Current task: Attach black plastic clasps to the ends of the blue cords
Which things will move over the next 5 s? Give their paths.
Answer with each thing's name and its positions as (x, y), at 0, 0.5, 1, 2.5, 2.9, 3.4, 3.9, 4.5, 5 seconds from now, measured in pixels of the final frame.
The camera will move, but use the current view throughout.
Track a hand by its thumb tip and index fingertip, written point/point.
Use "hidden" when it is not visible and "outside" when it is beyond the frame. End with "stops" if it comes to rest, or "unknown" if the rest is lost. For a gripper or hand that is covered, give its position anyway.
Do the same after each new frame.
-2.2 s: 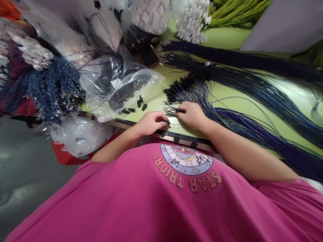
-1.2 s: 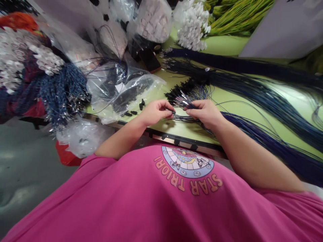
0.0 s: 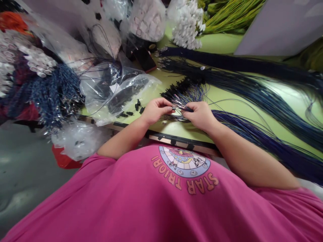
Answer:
bunch of blue cords with metal tips: (187, 108) (187, 106) (176, 117) (190, 106) (189, 106) (184, 111) (174, 115) (186, 103) (185, 104)
black plastic clasp: (173, 108) (174, 109) (176, 88) hidden hidden hidden hidden hidden hidden
black plastic clasp: hidden hidden hidden (168, 105) (170, 108) (173, 111) (162, 126) (168, 105) (171, 104)
left hand: (174, 110)/(171, 107) (173, 110)/(173, 107) (172, 93)/(175, 88) (168, 109)/(165, 104) (169, 109)/(166, 103) (173, 113)/(167, 107) (161, 128)/(161, 126) (167, 109)/(167, 104) (171, 106)/(166, 101)
right hand: (183, 112)/(187, 116) (183, 108)/(186, 114) (176, 118)/(176, 122) (183, 110)/(185, 114) (183, 110)/(185, 113) (179, 113)/(181, 117) (175, 116)/(174, 118) (180, 109)/(181, 108) (182, 107)/(186, 112)

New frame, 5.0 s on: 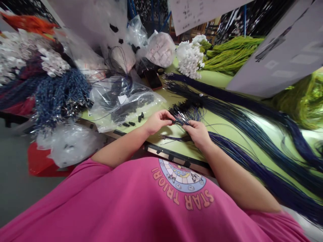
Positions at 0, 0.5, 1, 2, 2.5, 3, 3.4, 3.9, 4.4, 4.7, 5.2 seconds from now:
bunch of blue cords with metal tips: (186, 123) (185, 125) (186, 124) (184, 125) (183, 126) (178, 136) (181, 130) (182, 127) (185, 124) stops
black plastic clasp: (174, 122) (174, 123) (175, 126) (175, 128) (177, 126) (166, 116) hidden hidden hidden hidden hidden
black plastic clasp: hidden hidden hidden hidden hidden hidden hidden (156, 119) (170, 121) (171, 125) (171, 124)
left hand: (174, 124)/(169, 118) (175, 125)/(171, 120) (175, 128)/(166, 122) (175, 130)/(166, 123) (176, 127)/(167, 122) (166, 119)/(166, 115) (145, 119)/(143, 113) (154, 119)/(156, 117) (171, 121)/(171, 122) (171, 127)/(170, 122) (172, 122)/(169, 123)
right hand: (183, 126)/(186, 131) (182, 127)/(185, 132) (181, 126)/(185, 130) (180, 129)/(182, 133) (179, 129)/(182, 132) (176, 136)/(174, 137) (177, 133)/(179, 136) (178, 132)/(180, 133) (181, 128)/(184, 130) (180, 129)/(183, 132) (181, 128)/(185, 133)

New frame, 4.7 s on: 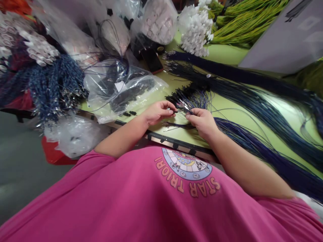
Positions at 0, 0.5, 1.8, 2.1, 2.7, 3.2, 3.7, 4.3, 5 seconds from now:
bunch of blue cords with metal tips: (189, 112) (191, 111) (183, 117) (179, 120) (190, 111) (194, 110) (193, 110) stops
black plastic clasp: (175, 112) (175, 111) (174, 118) (165, 130) (173, 116) (177, 111) (176, 111) (177, 115) (179, 111)
left hand: (175, 114)/(174, 109) (176, 109)/(173, 110) (173, 122)/(173, 118) (163, 131)/(165, 130) (172, 118)/(173, 114) (175, 113)/(175, 109) (176, 113)/(175, 109) (178, 117)/(177, 113) (176, 113)/(176, 110)
right hand: (185, 116)/(189, 119) (186, 115)/(190, 120) (181, 119)/(183, 122) (179, 123)/(178, 124) (184, 116)/(184, 117) (188, 115)/(187, 115) (187, 115)/(187, 115) (185, 116)/(186, 117) (187, 113)/(187, 114)

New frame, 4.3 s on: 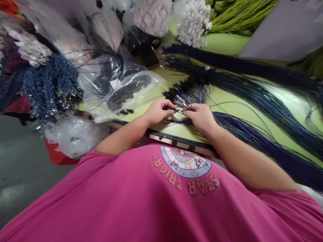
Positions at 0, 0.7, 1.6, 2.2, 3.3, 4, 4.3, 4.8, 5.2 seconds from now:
bunch of blue cords with metal tips: (188, 108) (190, 106) (188, 108) (189, 108) (176, 117) (186, 105) (192, 104) (189, 105) (185, 110)
black plastic clasp: hidden hidden (168, 103) (171, 107) (164, 126) (172, 110) (174, 108) (174, 107) (174, 110)
left hand: (175, 113)/(175, 109) (174, 109)/(174, 106) (169, 107)/(169, 98) (170, 110)/(168, 103) (163, 129)/(162, 127) (172, 114)/(168, 111) (173, 111)/(167, 106) (173, 111)/(166, 107) (176, 114)/(169, 110)
right hand: (183, 111)/(184, 113) (185, 108)/(185, 110) (184, 114)/(186, 115) (182, 113)/(183, 115) (175, 118)/(174, 122) (181, 110)/(181, 112) (188, 110)/(191, 110) (185, 109)/(189, 113) (181, 112)/(186, 117)

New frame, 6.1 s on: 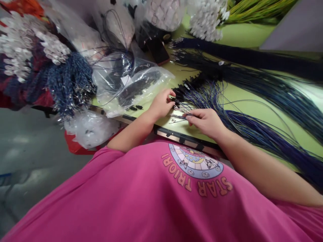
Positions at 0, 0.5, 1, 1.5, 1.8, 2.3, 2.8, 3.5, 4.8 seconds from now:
bunch of blue cords with metal tips: (188, 115) (185, 116) (186, 115) (188, 113) (188, 114) (192, 111) (195, 107) (195, 107) (193, 109)
handful of black plastic clasps: hidden (135, 94) (137, 93) (145, 100) (156, 102) (156, 103) (151, 100) stops
left hand: (172, 104)/(175, 98) (140, 106)/(134, 94) (139, 98)/(134, 89) (148, 106)/(150, 100) (159, 107)/(160, 103) (158, 94)/(158, 92) (179, 107)/(180, 104) (178, 104)/(173, 104) (180, 111)/(181, 108)
right hand: (186, 116)/(189, 123) (184, 118)/(188, 125) (185, 117)/(188, 124) (185, 116)/(186, 120) (185, 117)/(187, 121) (188, 114)/(191, 119) (190, 112)/(192, 115) (190, 111)/(192, 116) (190, 113)/(193, 119)

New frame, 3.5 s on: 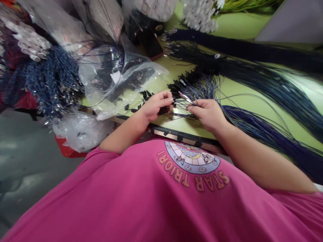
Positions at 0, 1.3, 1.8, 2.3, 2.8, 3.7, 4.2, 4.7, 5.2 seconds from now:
bunch of blue cords with metal tips: (193, 103) (191, 105) (192, 105) (190, 106) (180, 110) (198, 100) (196, 102) (193, 105) (202, 96)
black plastic clasp: (172, 104) (178, 106) (178, 106) (180, 107) (169, 120) (177, 101) (179, 103) (182, 106) (174, 96)
left hand: (175, 101)/(169, 101) (177, 109)/(178, 105) (177, 109)/(178, 105) (180, 110)/(180, 107) (166, 121)/(168, 120) (177, 103)/(177, 99) (177, 105)/(178, 102) (181, 109)/(182, 106) (174, 97)/(177, 96)
right hand: (187, 108)/(189, 113) (187, 110)/(191, 116) (188, 110)/(191, 116) (185, 110)/(190, 117) (181, 112)/(178, 115) (191, 105)/(190, 108) (189, 106)/(189, 110) (187, 109)/(189, 114) (194, 100)/(193, 103)

